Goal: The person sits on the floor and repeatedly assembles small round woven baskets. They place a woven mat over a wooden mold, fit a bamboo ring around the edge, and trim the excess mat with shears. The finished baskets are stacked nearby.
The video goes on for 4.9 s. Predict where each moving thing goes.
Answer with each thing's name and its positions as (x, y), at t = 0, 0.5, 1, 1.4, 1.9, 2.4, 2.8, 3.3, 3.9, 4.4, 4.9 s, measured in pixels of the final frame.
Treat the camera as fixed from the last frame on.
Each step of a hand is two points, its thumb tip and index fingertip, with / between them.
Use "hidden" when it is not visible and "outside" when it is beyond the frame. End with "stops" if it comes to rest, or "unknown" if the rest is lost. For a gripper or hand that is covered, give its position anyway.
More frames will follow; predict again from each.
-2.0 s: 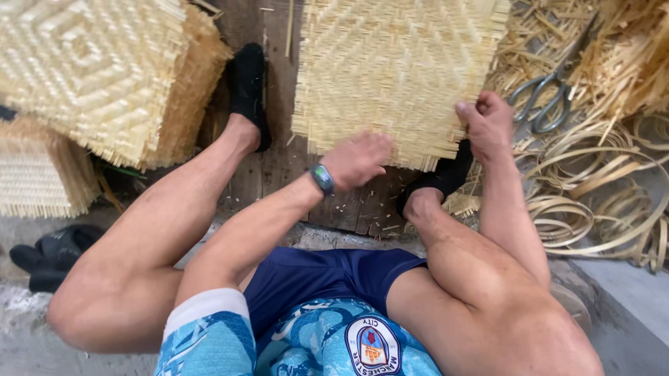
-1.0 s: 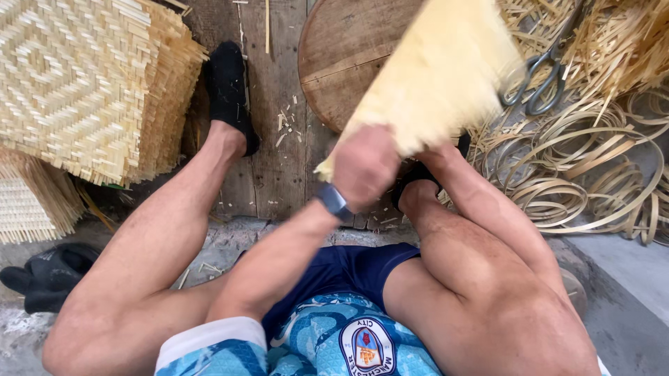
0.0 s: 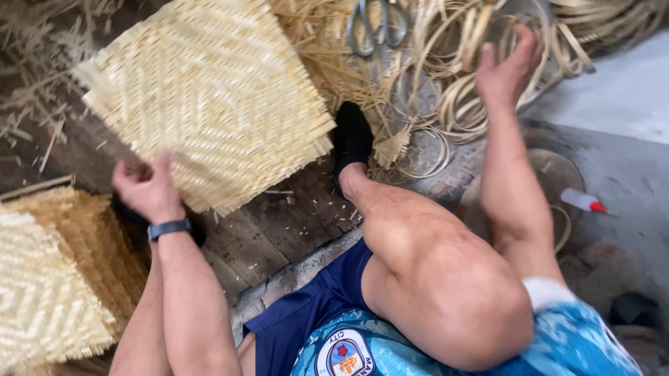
large bamboo ring: hidden (570, 25) (297, 37) (255, 86) (191, 106) (220, 106) (230, 115) (239, 87) (248, 91) (252, 87) (248, 92)
left hand: (164, 156)/(126, 161) (50, 189)/(3, 202) (137, 88)/(173, 62) (96, 122)/(125, 132) (254, 126)/(263, 115) (79, 144)/(114, 143) (86, 129)/(117, 141) (169, 122)/(149, 108) (181, 125)/(175, 121) (189, 127)/(180, 121) (190, 132)/(183, 129)
right hand: (487, 47)/(519, 27) (565, 46)/(561, 45) outside outside/(320, 16) (256, 40)/(250, 61) (277, 2)/(279, 24) (282, 15)/(291, 38) (297, 33)/(293, 31) (299, 37)/(308, 30) (301, 38)/(304, 32) (298, 44)/(298, 42)

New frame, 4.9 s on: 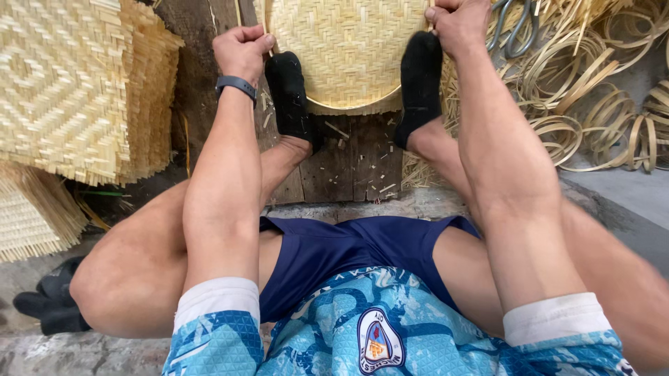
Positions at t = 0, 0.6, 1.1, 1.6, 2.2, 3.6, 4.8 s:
square woven bamboo mat: (348, 37) (363, 12) outside (368, 10) (356, 16) (350, 25) (348, 56)
large bamboo ring: (347, 31) (363, 36) (366, 28) (365, 32) (355, 30) (350, 28) (348, 56)
right hand: (428, 13)/(430, 11) (322, 107)/(328, 54) (317, 91)/(318, 55) outside outside (547, 0)/outside (435, 43)/(426, 43)

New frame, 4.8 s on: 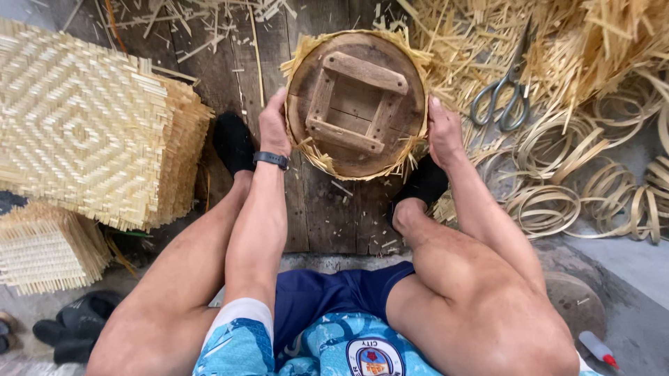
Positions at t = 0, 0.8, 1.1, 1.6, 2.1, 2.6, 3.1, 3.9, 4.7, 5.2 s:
square woven bamboo mat: (355, 107) (356, 121) (351, 121) (354, 99) (358, 106) (361, 102) (362, 105) (358, 107) stops
round wooden mold: (355, 104) (357, 119) (352, 120) (354, 97) (358, 106) (361, 102) (362, 105) (359, 106) stops
large bamboo ring: (355, 107) (356, 121) (351, 121) (354, 99) (358, 106) (361, 102) (362, 105) (358, 107) stops
metal shears: (509, 81) (509, 81) (505, 73) (462, 129) (439, 88) (424, 74) (426, 78) (430, 81) (437, 82) (433, 85)
left hand: (277, 84)/(292, 79) (340, 129)/(319, 97) (385, 108)/(331, 87) (388, 122)/(379, 75) (394, 133)/(380, 84) (382, 143)/(395, 92) (367, 152)/(398, 108) (403, 136)/(374, 96) (369, 166)/(381, 117) (354, 169)/(378, 126)
right hand: (431, 96)/(424, 95) (399, 115)/(401, 93) (480, 108)/(508, 96) (451, 149)/(470, 134) (442, 104)/(456, 90) (437, 93)/(457, 77) (442, 87)/(457, 78) (434, 97)/(455, 74) (454, 92)/(467, 90) (443, 95)/(462, 85)

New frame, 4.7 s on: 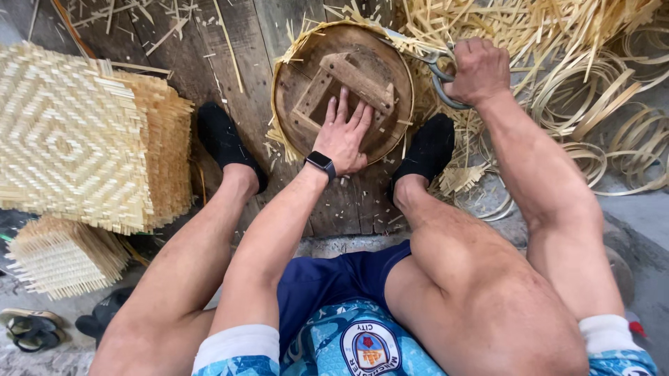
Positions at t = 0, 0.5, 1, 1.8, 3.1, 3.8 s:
metal shears: (429, 56) (424, 61) (425, 63) (413, 61) (397, 58) (427, 66)
left hand: (361, 158)/(368, 105) (345, 163)/(366, 115) (378, 125)/(337, 80) (364, 139)/(358, 83) (379, 131)/(344, 82) (352, 162)/(360, 105)
right hand: (450, 64)/(465, 61) (438, 69)/(459, 56) (437, 77)/(464, 63) (431, 64)/(448, 52) (414, 66)/(432, 53) (441, 66)/(464, 70)

